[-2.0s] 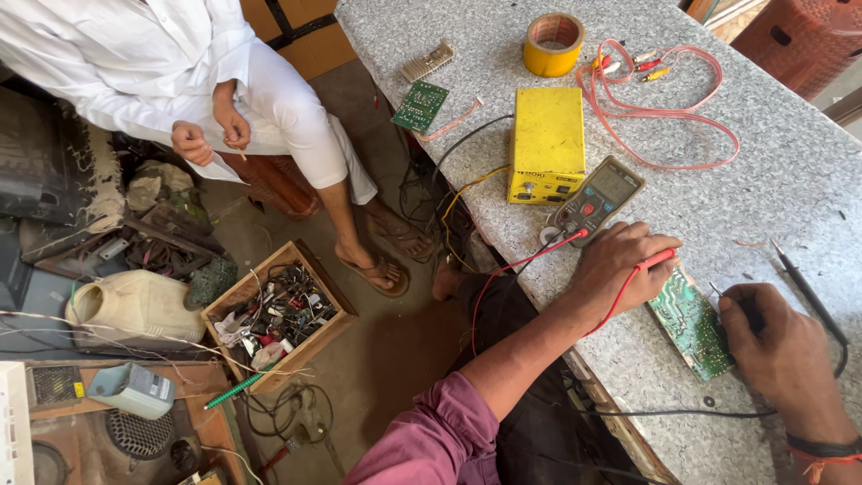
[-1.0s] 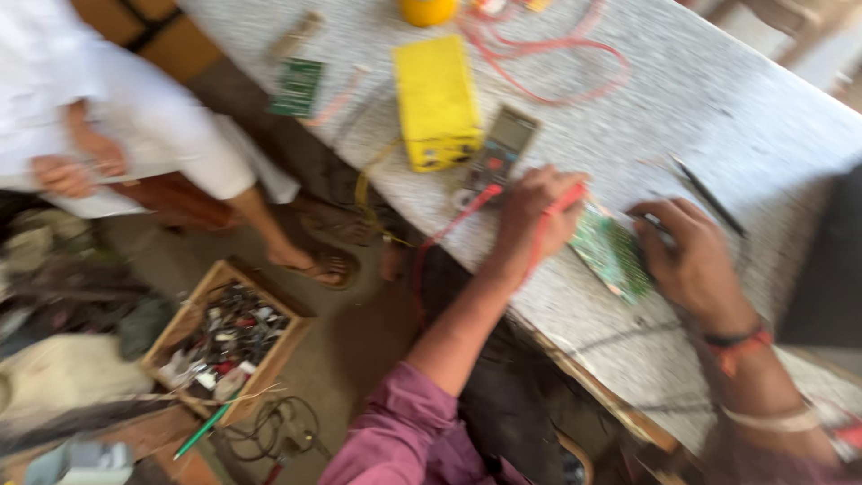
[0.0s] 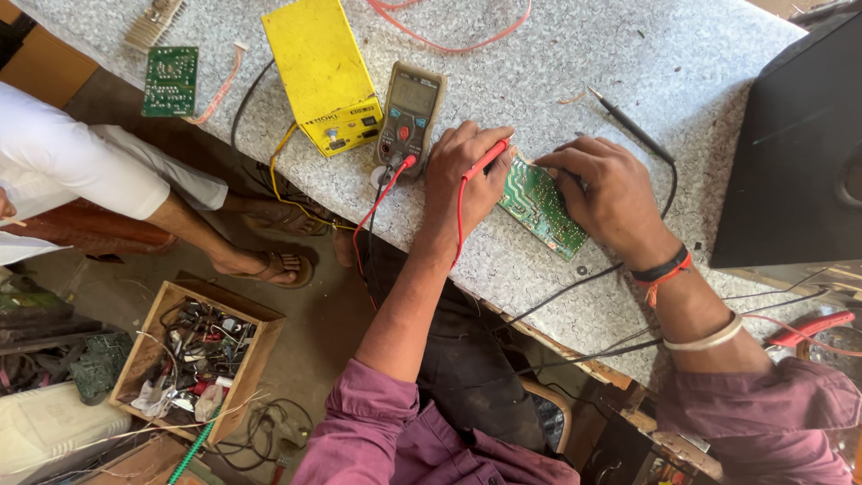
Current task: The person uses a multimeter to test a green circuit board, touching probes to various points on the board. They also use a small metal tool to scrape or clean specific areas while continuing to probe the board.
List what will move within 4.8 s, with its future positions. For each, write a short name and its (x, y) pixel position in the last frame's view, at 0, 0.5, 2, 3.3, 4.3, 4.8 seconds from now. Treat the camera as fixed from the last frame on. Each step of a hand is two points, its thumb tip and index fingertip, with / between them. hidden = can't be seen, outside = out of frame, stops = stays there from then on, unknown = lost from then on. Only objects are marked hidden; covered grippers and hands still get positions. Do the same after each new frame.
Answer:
right hand: (555, 174)/(542, 164) (555, 179)/(543, 170) (563, 183)/(537, 169) stops

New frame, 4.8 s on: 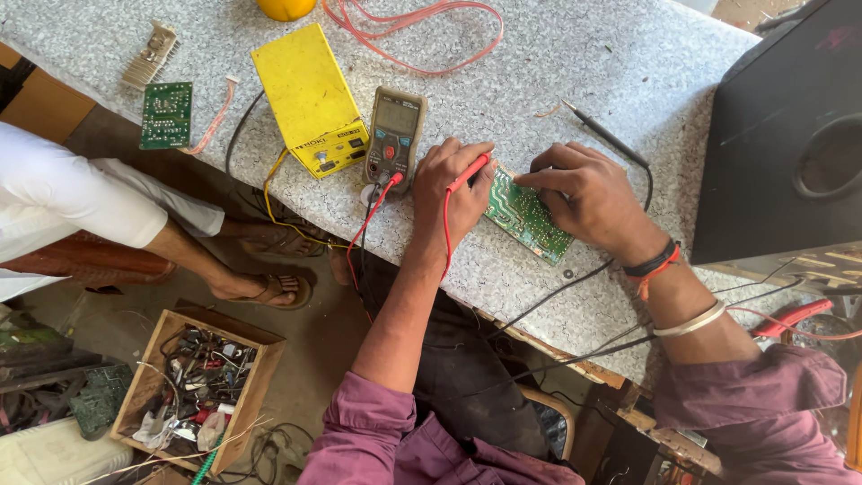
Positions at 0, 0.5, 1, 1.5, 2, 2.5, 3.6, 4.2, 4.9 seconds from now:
small metal scraping tool: hidden hidden hidden hidden hidden hidden hidden (526, 188) (551, 158)
right hand: (548, 194)/(521, 183) (552, 193)/(522, 182) (549, 194)/(522, 184) (550, 199)/(521, 188) (544, 198)/(519, 190) (549, 199)/(518, 189) (548, 198)/(521, 190) (542, 190)/(518, 183) (540, 164)/(540, 146)

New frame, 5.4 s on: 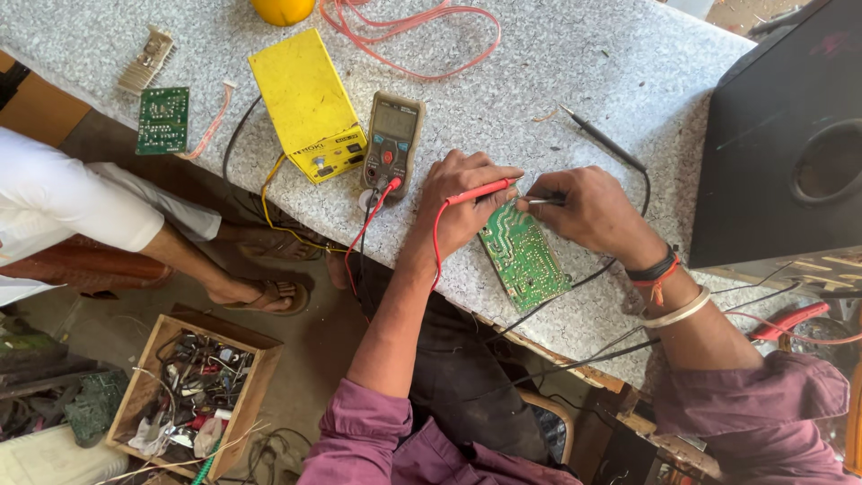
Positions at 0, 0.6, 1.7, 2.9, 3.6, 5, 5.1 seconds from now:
large green circuit board: (520, 253) (511, 257) (496, 229) (485, 215) stops
red multimeter probe: (480, 191) (469, 195) (431, 196) (470, 188) stops
small metal scraping tool: (543, 201) (529, 194) (512, 197) (539, 179) (519, 209) hidden hidden
left hand: (515, 194)/(521, 174) (502, 191)/(506, 170) (461, 174)/(468, 152) (500, 173)/(484, 132) stops
right hand: (519, 211)/(537, 205) (513, 201)/(527, 194) (502, 198)/(522, 200) (542, 190)/(520, 156) (530, 215)/(510, 205) stops

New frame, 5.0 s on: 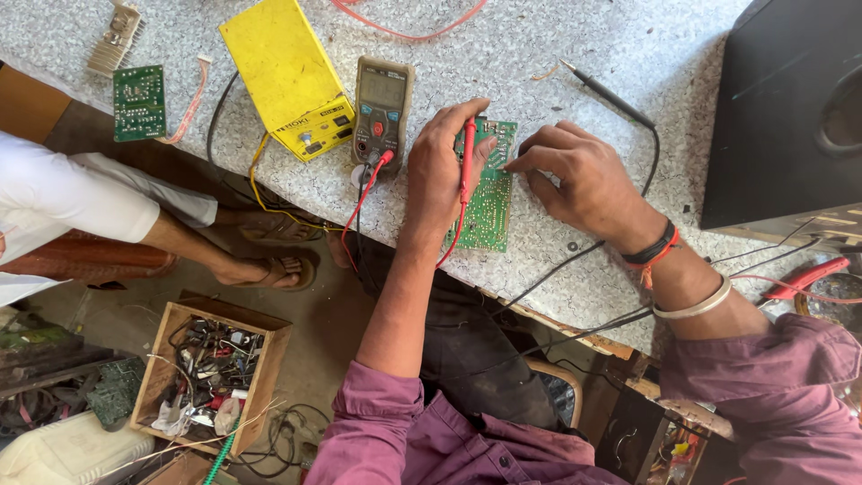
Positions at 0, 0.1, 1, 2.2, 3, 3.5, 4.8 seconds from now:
small metal scraping tool: hidden hidden hidden (537, 165) (560, 133) (552, 132) (536, 143)
left hand: (497, 138)/(483, 99) (496, 138)/(484, 97) (496, 141)/(485, 100) (495, 140)/(483, 99) (493, 137)/(481, 99) (480, 131)/(468, 101) (495, 147)/(492, 113)
right hand: (531, 179)/(515, 172) (528, 181)/(514, 174) (530, 182)/(513, 174) (503, 168)/(519, 107) (531, 129)/(550, 96) (541, 134)/(542, 122) (536, 148)/(529, 141)

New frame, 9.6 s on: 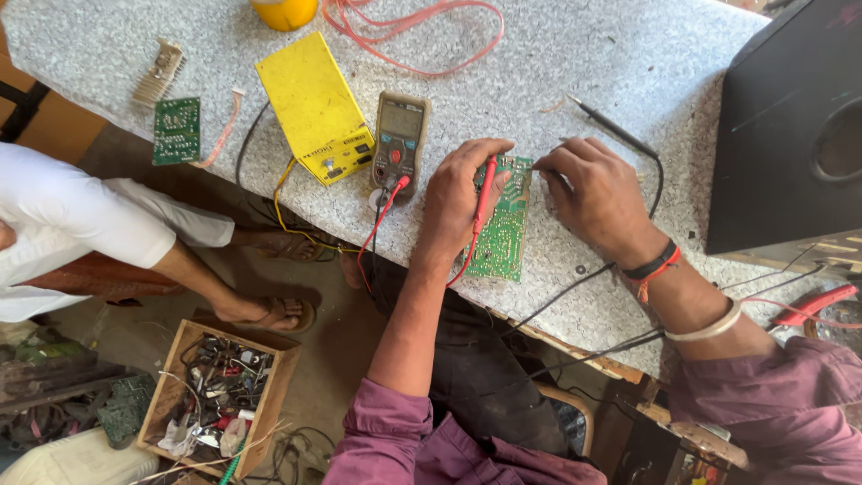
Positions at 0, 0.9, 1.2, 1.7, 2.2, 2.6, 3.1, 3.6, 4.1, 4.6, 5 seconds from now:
red multimeter probe: (485, 193) (484, 192) (484, 193) (482, 193) (481, 192) (480, 193) (481, 194) (481, 196) (480, 194) (480, 192) (468, 187)
small metal scraping tool: (552, 174) (549, 171) (548, 168) (548, 168) (544, 171) (549, 171) (554, 167) (553, 172) (556, 185) (577, 180) (575, 167)
left hand: (508, 173)/(508, 143) (508, 172)/(508, 142) (507, 173)/(507, 143) (507, 172)/(507, 143) (505, 172)/(505, 142) (506, 172)/(504, 143) (507, 172)/(505, 143) (506, 174)/(505, 145) (504, 174)/(505, 145) (506, 171)/(505, 142) (492, 158)/(481, 133)
right hand: (544, 172)/(541, 166) (544, 173)/(540, 166) (544, 172)/(540, 166) (541, 171)/(539, 165) (539, 171)/(537, 165) (543, 173)/(539, 167) (551, 168)/(548, 162) (547, 173)/(543, 167) (553, 192)/(519, 165) (571, 182)/(561, 181) (564, 181)/(564, 161)

